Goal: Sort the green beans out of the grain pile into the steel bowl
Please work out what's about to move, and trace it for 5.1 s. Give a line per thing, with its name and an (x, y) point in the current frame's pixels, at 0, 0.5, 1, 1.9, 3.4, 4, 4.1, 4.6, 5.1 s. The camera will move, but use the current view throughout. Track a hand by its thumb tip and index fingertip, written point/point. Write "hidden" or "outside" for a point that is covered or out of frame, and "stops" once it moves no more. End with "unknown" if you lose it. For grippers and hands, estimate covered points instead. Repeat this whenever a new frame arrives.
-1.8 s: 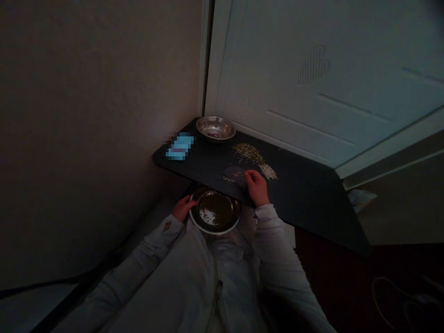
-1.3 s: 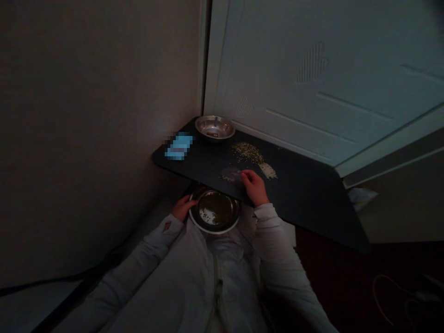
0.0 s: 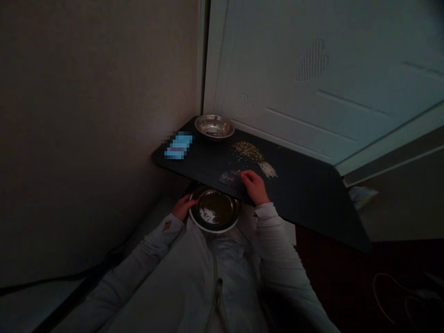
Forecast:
translucent plastic scraper: (232, 177) (238, 179) (238, 180) (242, 183) (231, 178) (228, 178) stops
right hand: (242, 176)/(239, 177) (248, 176)/(246, 178) (250, 176)/(247, 179) (253, 180)/(250, 182) (242, 175)/(239, 177) (240, 175)/(237, 178) stops

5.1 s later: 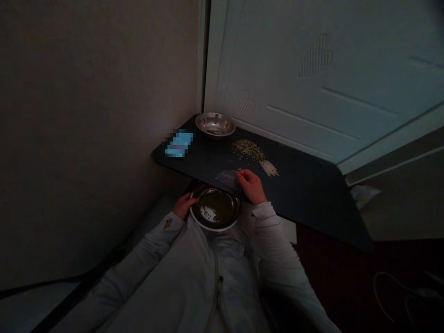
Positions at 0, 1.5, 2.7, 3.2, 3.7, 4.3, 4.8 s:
translucent plastic scraper: (227, 179) (223, 177) (222, 178) (247, 164) (251, 162) (245, 165) (245, 165)
right hand: (238, 175)/(237, 178) (235, 179)/(232, 173) (235, 182)/(229, 180) (256, 172)/(257, 166) (259, 169)/(259, 164) (254, 172)/(252, 167) (254, 172)/(253, 167)

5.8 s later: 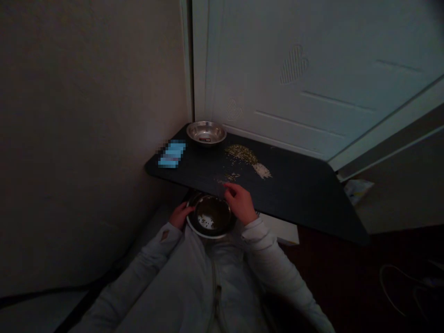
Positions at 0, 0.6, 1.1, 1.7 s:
translucent plastic scraper: (219, 186) (226, 191) (236, 194) (263, 183)
right hand: (228, 192)/(223, 186) (237, 201)/(233, 195) (248, 200)/(244, 196) (273, 187)/(270, 185)

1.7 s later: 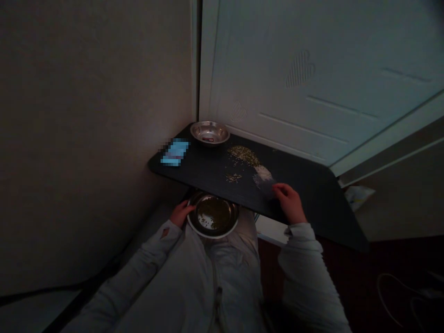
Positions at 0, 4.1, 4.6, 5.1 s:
translucent plastic scraper: (264, 185) (280, 159) (239, 166) (237, 169)
right hand: (274, 189)/(272, 187) (288, 161)/(288, 158) (250, 169)/(245, 164) (250, 171)/(246, 165)

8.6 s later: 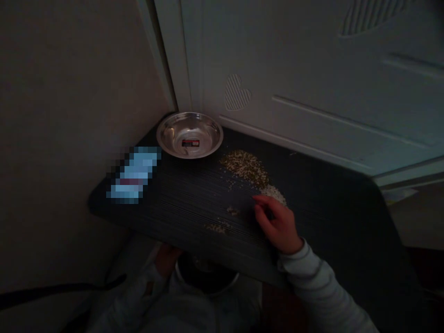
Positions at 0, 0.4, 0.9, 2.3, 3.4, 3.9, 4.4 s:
translucent plastic scraper: (240, 202) (248, 199) (281, 204) (290, 195) (288, 197) (256, 217) (248, 223)
right hand: (257, 210)/(252, 200) (267, 209)/(264, 197) (297, 215)/(293, 201) (304, 211)/(301, 198) (303, 213)/(300, 199) (272, 225)/(266, 218) (267, 230)/(261, 223)

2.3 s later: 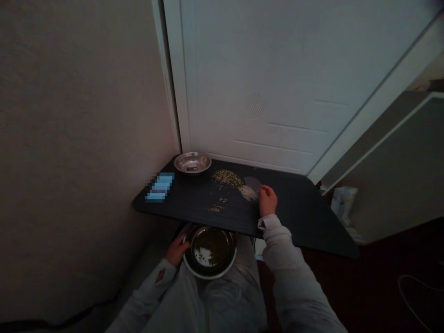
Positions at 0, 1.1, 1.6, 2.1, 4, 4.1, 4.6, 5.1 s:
translucent plastic scraper: (253, 185) (252, 186) (236, 199) (232, 202) (230, 206) stops
right hand: (261, 191)/(261, 186) (261, 191)/(259, 186) (245, 200)/(242, 198) (243, 203)/(240, 201) (241, 208)/(237, 205) (241, 208)/(237, 204) (240, 208)/(236, 204) (238, 207)/(233, 204)

